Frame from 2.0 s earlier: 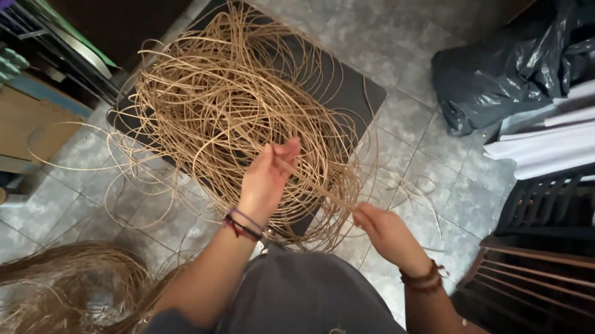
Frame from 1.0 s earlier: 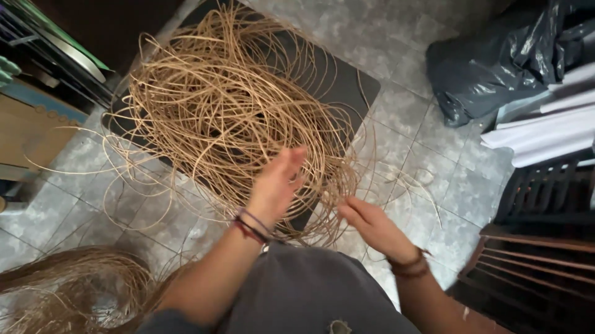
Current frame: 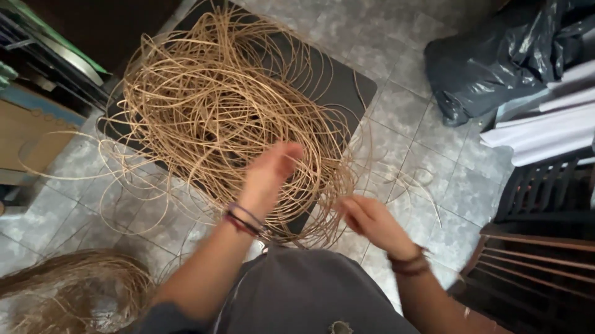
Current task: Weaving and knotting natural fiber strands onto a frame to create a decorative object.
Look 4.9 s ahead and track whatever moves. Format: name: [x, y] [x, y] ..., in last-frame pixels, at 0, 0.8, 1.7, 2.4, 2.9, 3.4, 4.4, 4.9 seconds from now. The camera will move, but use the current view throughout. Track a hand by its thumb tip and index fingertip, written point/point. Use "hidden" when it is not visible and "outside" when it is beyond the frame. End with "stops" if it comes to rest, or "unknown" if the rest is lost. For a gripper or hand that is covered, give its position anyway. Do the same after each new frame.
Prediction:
tan fiber strand: [324, 190] [323, 188] [304, 237] outside outside outside outside outside
left hand: [281, 146]/[299, 149] [289, 155]/[306, 159] [321, 245]/[336, 244] outside outside outside outside outside
right hand: [343, 200]/[336, 215] [338, 201]/[337, 218] [318, 250]/[330, 270] outside outside outside outside outside

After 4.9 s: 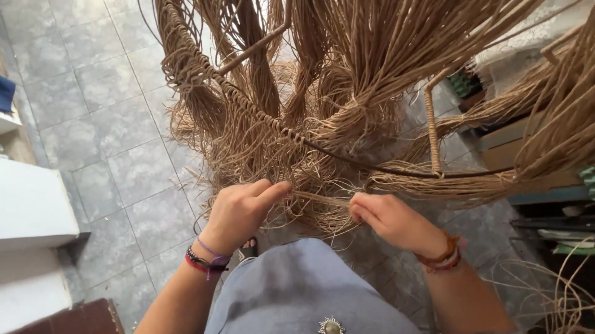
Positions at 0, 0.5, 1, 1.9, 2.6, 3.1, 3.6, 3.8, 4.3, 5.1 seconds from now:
tan fiber strand: [322, 199] [352, 135] [358, 167] [356, 175] [350, 181] [353, 187] [347, 186] [338, 187] [338, 192] [330, 182]
left hand: [274, 193]/[290, 189] [321, 221]/[328, 207] [335, 183]/[332, 177] [335, 160]/[340, 162] [324, 175]/[327, 161] [324, 163]/[347, 151] [334, 188]/[343, 168] [247, 156]/[259, 146] [296, 174]/[299, 155] [298, 124]/[305, 156]
right hand: [353, 204]/[360, 220] [387, 153]/[378, 144] [357, 187]/[364, 164] [364, 196]/[361, 190] [351, 198]/[345, 205] [349, 200]/[344, 205] [344, 205]/[337, 212] [343, 207]/[334, 212] [339, 207]/[329, 210] [337, 186]/[334, 184]

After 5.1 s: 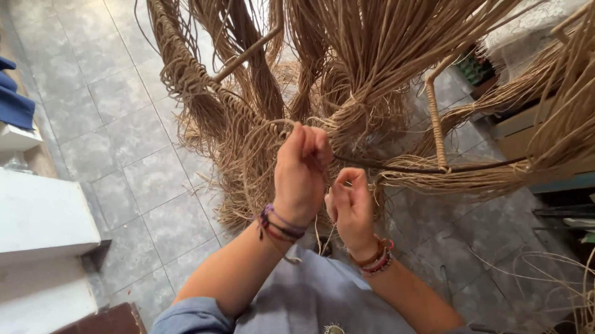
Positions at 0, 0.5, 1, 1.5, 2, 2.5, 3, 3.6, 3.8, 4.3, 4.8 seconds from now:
tan fiber strand: [329, 181] [328, 177] [317, 177] [314, 174] [296, 154] hidden hidden hidden hidden hidden hidden
left hand: [292, 124]/[301, 156] [271, 90]/[277, 123] [280, 189]/[281, 219] [289, 200]/[281, 227] [293, 181]/[283, 188] [327, 253]/[328, 245] outside outside outside outside outside
right hand: [338, 184]/[335, 182] [337, 197]/[322, 189] [316, 208]/[312, 209] [331, 170]/[342, 168] [336, 168]/[345, 166] [346, 274]/[355, 246] outside outside outside outside outside

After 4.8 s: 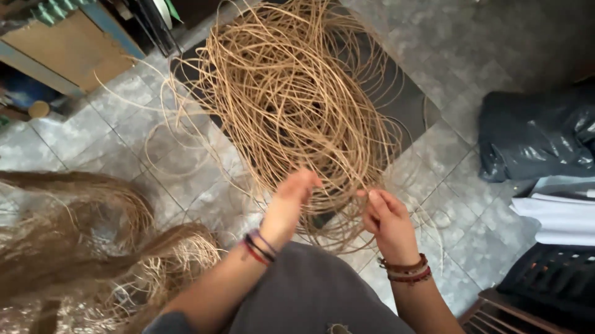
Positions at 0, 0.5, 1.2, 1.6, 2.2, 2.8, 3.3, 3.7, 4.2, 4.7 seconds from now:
tan fiber strand: [342, 190] [409, 262] [462, 330] outside outside outside outside outside outside outside
left hand: [308, 174]/[318, 185] [362, 227]/[375, 228] outside outside [376, 313]/outside outside outside outside outside outside
right hand: [372, 191]/[360, 191] [440, 274]/[432, 282] [470, 325]/[455, 328] outside outside [431, 333]/outside outside outside outside outside

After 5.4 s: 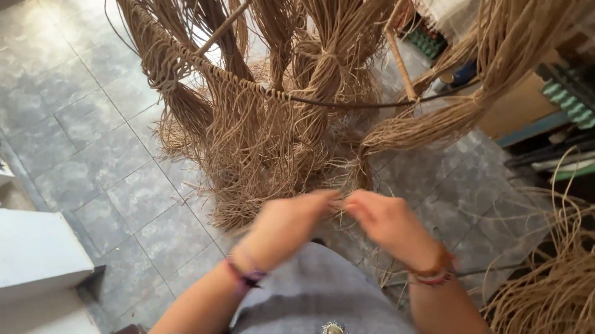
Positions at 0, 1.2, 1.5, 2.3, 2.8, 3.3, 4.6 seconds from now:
tan fiber strand: [340, 203] [309, 199] [316, 188] [338, 134] [337, 110] [355, 120] [331, 145]
left hand: [310, 208]/[328, 182] [304, 219]/[305, 170] [286, 187]/[295, 184] [308, 163]/[307, 136] [331, 127]/[325, 115] [363, 134]/[359, 131] [300, 135]/[296, 132]
right hand: [352, 206]/[349, 208] [317, 206]/[326, 211] [342, 191]/[346, 207] [370, 121]/[357, 121] [348, 118]/[343, 97] [355, 152]/[358, 152] [347, 143]/[343, 146]

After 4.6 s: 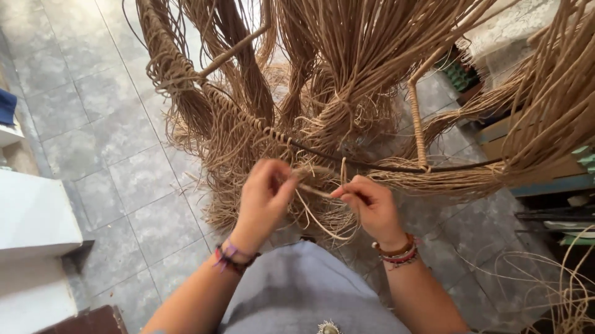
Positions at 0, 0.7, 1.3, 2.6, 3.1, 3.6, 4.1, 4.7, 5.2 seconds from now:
tan fiber strand: [325, 192] [342, 174] [329, 179] [312, 177] [303, 168] [292, 173] [297, 170] [296, 171] [291, 168]
left hand: [294, 176]/[290, 172] [330, 183]/[321, 185] [258, 161]/[271, 149] [195, 153]/[207, 134] [290, 200]/[302, 172] [269, 164]/[290, 181] [242, 80]/[251, 120] [240, 74]/[252, 112] [225, 171]/[238, 202]
right hand: [343, 192]/[339, 193] [338, 193]/[335, 197] [336, 198]/[332, 204] [325, 200]/[313, 201] [309, 188]/[300, 188] [308, 186]/[303, 181] [305, 195]/[296, 191] [302, 194]/[295, 193] [299, 193]/[294, 203]

